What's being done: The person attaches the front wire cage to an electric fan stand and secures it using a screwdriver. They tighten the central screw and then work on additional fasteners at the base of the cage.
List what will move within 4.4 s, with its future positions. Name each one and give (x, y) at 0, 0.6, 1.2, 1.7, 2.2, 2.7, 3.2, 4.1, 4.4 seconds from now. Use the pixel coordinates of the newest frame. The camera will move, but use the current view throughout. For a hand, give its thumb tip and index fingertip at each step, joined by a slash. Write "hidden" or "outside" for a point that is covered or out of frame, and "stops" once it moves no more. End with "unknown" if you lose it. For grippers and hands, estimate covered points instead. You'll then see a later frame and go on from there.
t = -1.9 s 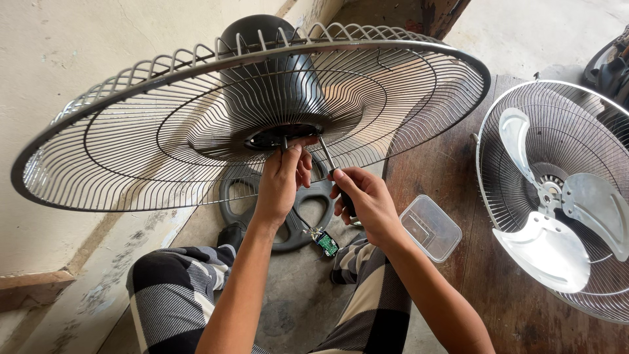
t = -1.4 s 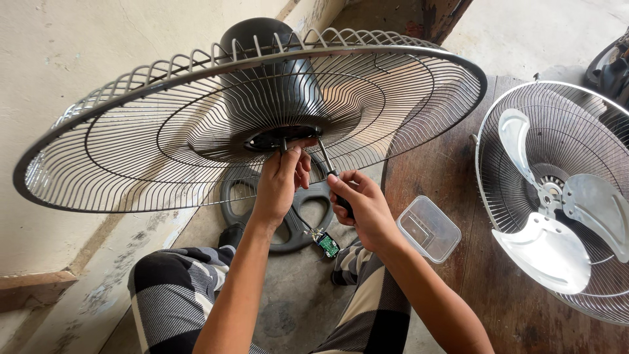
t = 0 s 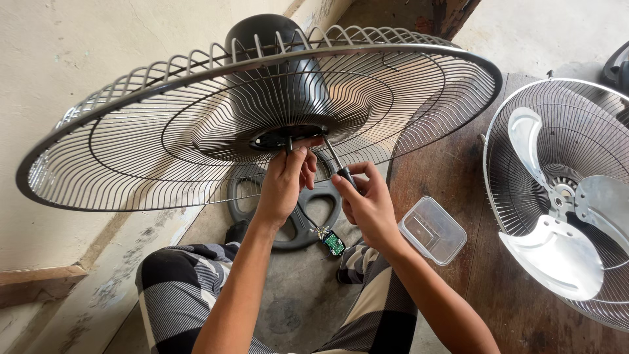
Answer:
right hand: (336, 177)/(340, 172) (341, 175)/(344, 161) (355, 168)/(336, 181) (354, 162)/(333, 185) (337, 173)/(343, 170) (348, 168)/(333, 181) (351, 165)/(332, 185) (336, 175)/(338, 173) (344, 173)/(333, 175)

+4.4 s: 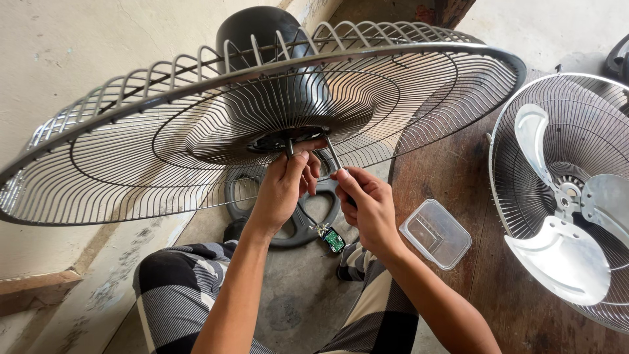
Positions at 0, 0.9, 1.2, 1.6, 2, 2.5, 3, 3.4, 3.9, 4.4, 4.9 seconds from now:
wire fan cage on black motor head: (275, 129) (276, 131) (275, 133) (275, 129) (274, 126) (275, 128) (276, 124) (273, 123) (273, 125) (273, 118) (273, 114)
left hand: (301, 152)/(323, 149) (303, 153)/(323, 149) (302, 154)/(322, 149) (302, 153)/(322, 150) (301, 150)/(322, 148) (301, 149)/(325, 148) (302, 152)/(319, 148) (300, 148)/(321, 145) (328, 157)/(336, 157) (318, 159)/(320, 149) (295, 145)/(321, 145)
right hand: (345, 174)/(333, 176) (339, 179)/(338, 175) (338, 177)/(340, 169) (350, 172)/(336, 182) (353, 163)/(337, 180) (337, 173)/(339, 177) (345, 165)/(332, 176) (347, 161)/(330, 176) (351, 160)/(322, 188) (338, 189)/(340, 205) (343, 179)/(332, 194)

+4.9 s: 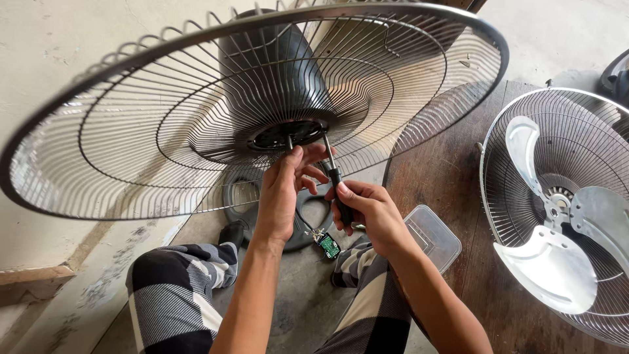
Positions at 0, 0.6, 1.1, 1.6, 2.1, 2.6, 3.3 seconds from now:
wire fan cage on black motor head: (274, 118) (269, 119) (270, 118) (271, 120) (277, 124) (282, 133) (280, 131)
left hand: (296, 149)/(321, 149) (289, 150)/(305, 169) (290, 151)/(307, 169) (289, 151)/(307, 171) (303, 159)/(305, 169) (304, 166)/(296, 160) (303, 166)/(291, 161)
right hand: (341, 184)/(330, 199) (351, 180)/(335, 198) (355, 177)/(348, 200) (353, 170)/(346, 197) (336, 175)/(343, 177) (335, 181)/(335, 188) (346, 175)/(331, 191)

